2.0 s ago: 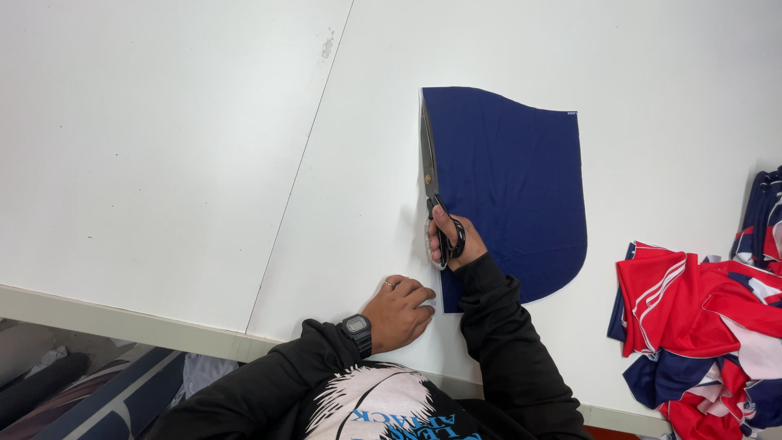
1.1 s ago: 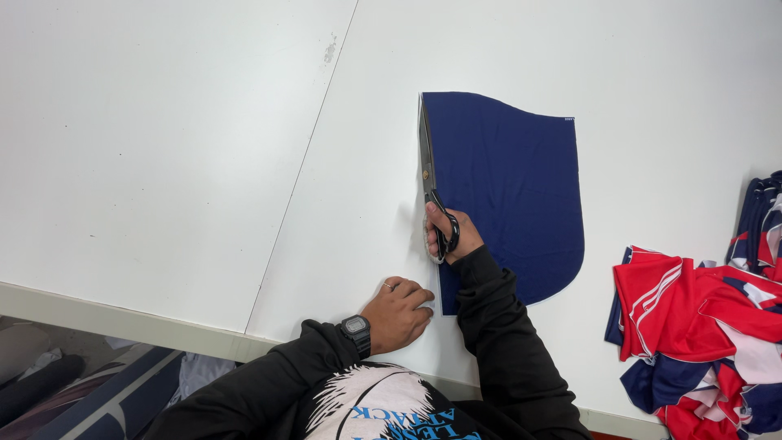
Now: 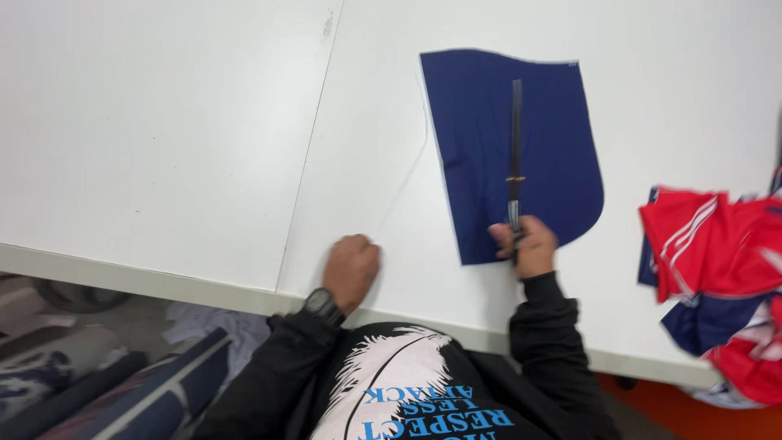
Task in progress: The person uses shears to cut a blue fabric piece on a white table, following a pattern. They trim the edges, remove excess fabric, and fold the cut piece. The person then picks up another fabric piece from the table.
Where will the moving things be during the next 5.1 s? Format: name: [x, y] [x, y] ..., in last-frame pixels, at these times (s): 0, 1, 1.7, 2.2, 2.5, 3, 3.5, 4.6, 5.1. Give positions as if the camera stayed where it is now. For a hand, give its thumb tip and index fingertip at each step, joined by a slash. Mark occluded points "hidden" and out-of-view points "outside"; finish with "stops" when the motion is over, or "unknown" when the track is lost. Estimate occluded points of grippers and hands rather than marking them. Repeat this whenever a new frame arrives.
black-handled tailor shears: [516, 181] [658, 269] [655, 277] stops
navy blue fabric panel: [503, 153] [494, 186] [413, 166] [408, 185] [427, 198] [429, 169] [425, 182] [437, 146] [426, 155]
left hand: [373, 259]/[370, 263] [410, 147]/[407, 114] [314, 251]/[301, 227] [293, 259]/[288, 251] [299, 246]/[297, 242] [332, 123]/[324, 101] [350, 131]/[347, 125] [358, 148]/[350, 131] [356, 156]/[348, 145]
right hand: [495, 226]/[504, 228] [639, 314]/[669, 310] [493, 254]/[506, 225] [503, 272]/[505, 267] [546, 265]/[548, 262] [522, 156]/[532, 137] [501, 157]/[507, 152] [452, 130]/[451, 118] [476, 84]/[480, 75]

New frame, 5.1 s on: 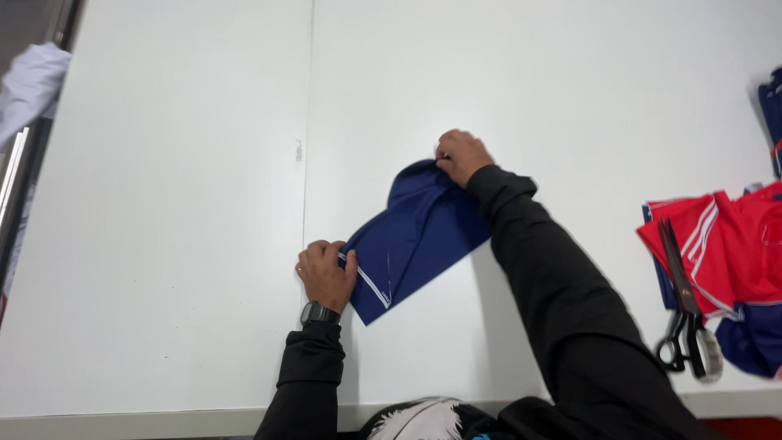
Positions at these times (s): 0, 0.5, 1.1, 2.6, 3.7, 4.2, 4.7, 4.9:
navy blue fabric panel: [413, 238] [423, 246] [414, 244] [419, 260] [726, 268] [700, 242] hidden hidden
left hand: [352, 256]/[343, 249] [352, 271]/[341, 256] [356, 302]/[337, 288] [378, 261]/[363, 255] [369, 328]/[356, 307] [371, 336]/[363, 316] [265, 371]/[259, 363] [154, 394]/[149, 389]
right hand: [439, 167]/[440, 160] [530, 203]/[532, 187] [447, 173]/[449, 151] [441, 249]/[458, 221] [707, 294]/[730, 299] [611, 281]/[637, 278] [474, 250]/[484, 231] [449, 254]/[456, 234]

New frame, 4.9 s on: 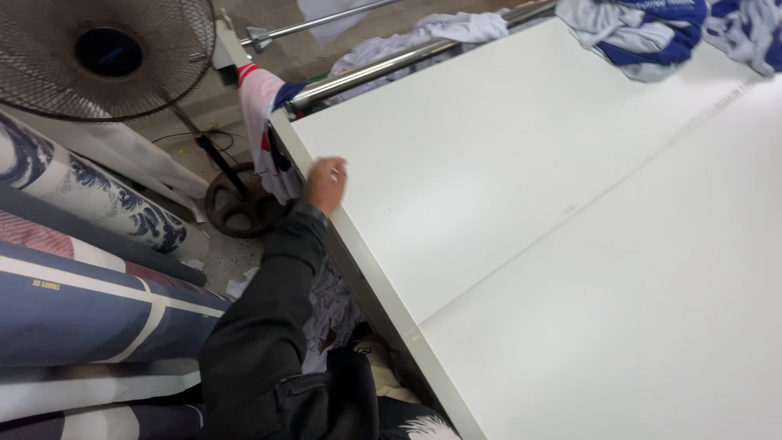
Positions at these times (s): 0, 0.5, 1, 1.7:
red, pink and navy fabric piece: [263, 110] [245, 57] [268, 20] [481, 240]
left hand: [343, 168]/[343, 163] [246, 121]/[232, 110] [213, 56]/[215, 55] [534, 256]/[535, 254]
right hand: [580, 366]/[603, 364] [575, 351]/[599, 350] [589, 367]/[617, 368] [608, 350]/[639, 346]

